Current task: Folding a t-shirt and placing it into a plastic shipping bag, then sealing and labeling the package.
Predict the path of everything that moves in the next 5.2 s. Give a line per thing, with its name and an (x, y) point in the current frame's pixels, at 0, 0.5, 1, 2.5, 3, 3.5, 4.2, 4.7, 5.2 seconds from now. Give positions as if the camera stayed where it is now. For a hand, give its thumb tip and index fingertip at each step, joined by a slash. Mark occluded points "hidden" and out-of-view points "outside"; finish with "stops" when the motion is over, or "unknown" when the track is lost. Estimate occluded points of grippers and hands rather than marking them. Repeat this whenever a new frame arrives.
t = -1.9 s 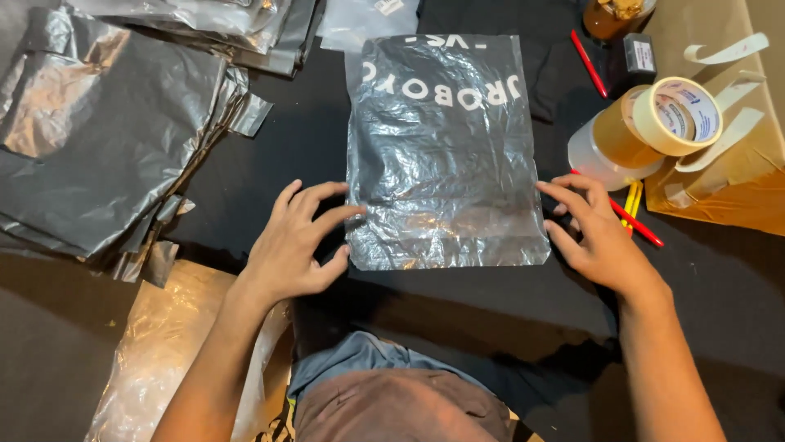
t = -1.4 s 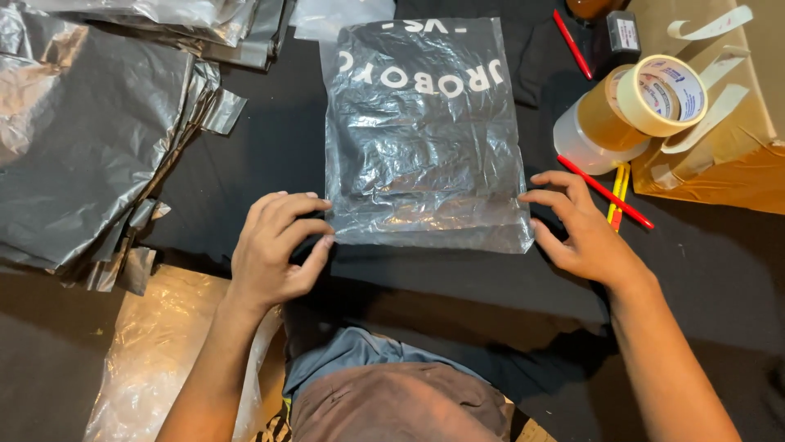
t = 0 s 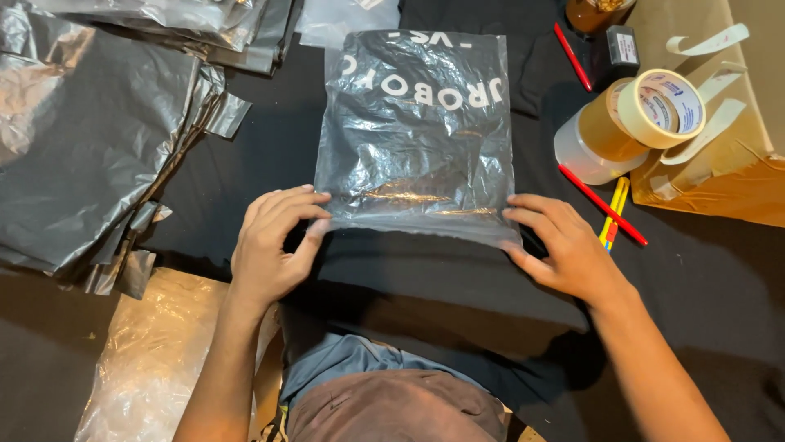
left hand: (329, 222)/(330, 217) (314, 215)/(325, 208) (329, 235)/(337, 206) (324, 192)/(333, 209) (332, 175)/(338, 191) (328, 172)/(333, 185) (334, 166)/(327, 182) (330, 167)/(322, 178) (344, 166)/(347, 146)
right hand: (509, 242)/(506, 213) (527, 226)/(510, 213) (502, 249)/(500, 220) (526, 199)/(514, 211) (524, 188)/(517, 199) (519, 174)/(510, 189) (515, 176)/(515, 199) (514, 179)/(515, 202) (531, 159)/(539, 166)

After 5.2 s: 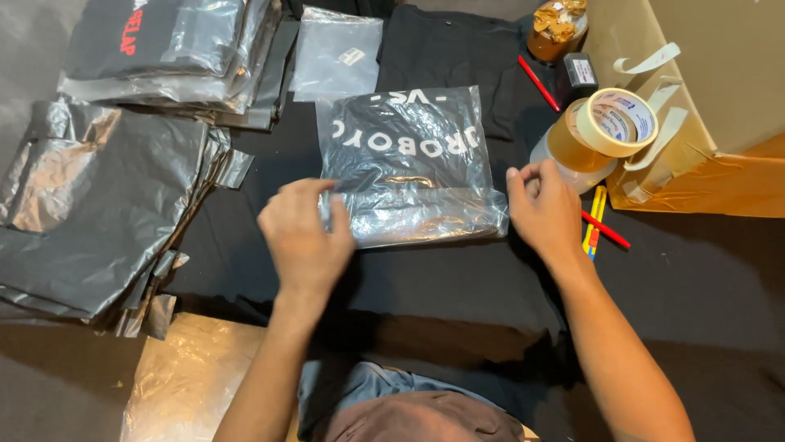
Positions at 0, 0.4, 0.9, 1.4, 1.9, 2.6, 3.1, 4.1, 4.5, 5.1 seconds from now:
left hand: (336, 204)/(336, 187) (407, 224)/(403, 190) (404, 183)/(381, 152) (398, 114)/(384, 97) (395, 121)/(383, 101) (395, 121)/(382, 101) (395, 122)/(383, 98) (396, 125)/(382, 101) (396, 124)/(383, 99) (376, 103)/(381, 93)
right hand: (506, 180)/(515, 186) (422, 231)/(430, 193) (431, 175)/(442, 146) (406, 112)/(418, 92) (403, 118)/(417, 96) (403, 121)/(416, 94) (404, 120)/(417, 93) (404, 123)/(417, 95) (404, 121)/(417, 95) (425, 94)/(424, 79)

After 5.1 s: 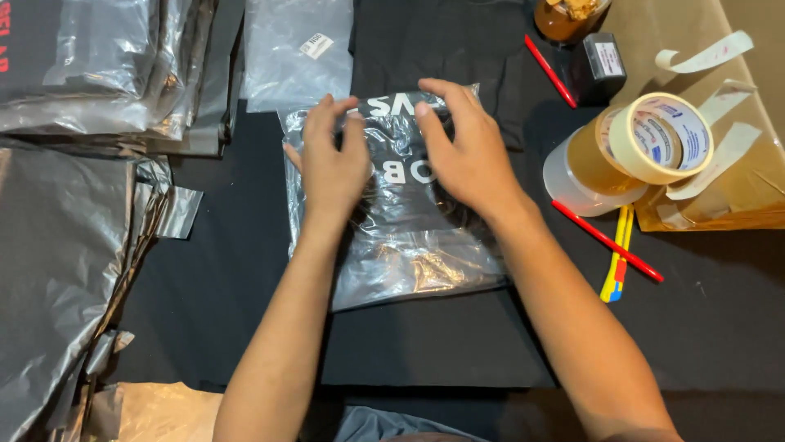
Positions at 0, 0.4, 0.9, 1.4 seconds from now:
left hand: (358, 121)/(363, 104) (395, 230)/(394, 198) (364, 254)/(362, 246) (349, 243)/(347, 230)
right hand: (422, 114)/(419, 88) (424, 282)/(417, 229) (462, 244)/(463, 236) (456, 233)/(456, 233)

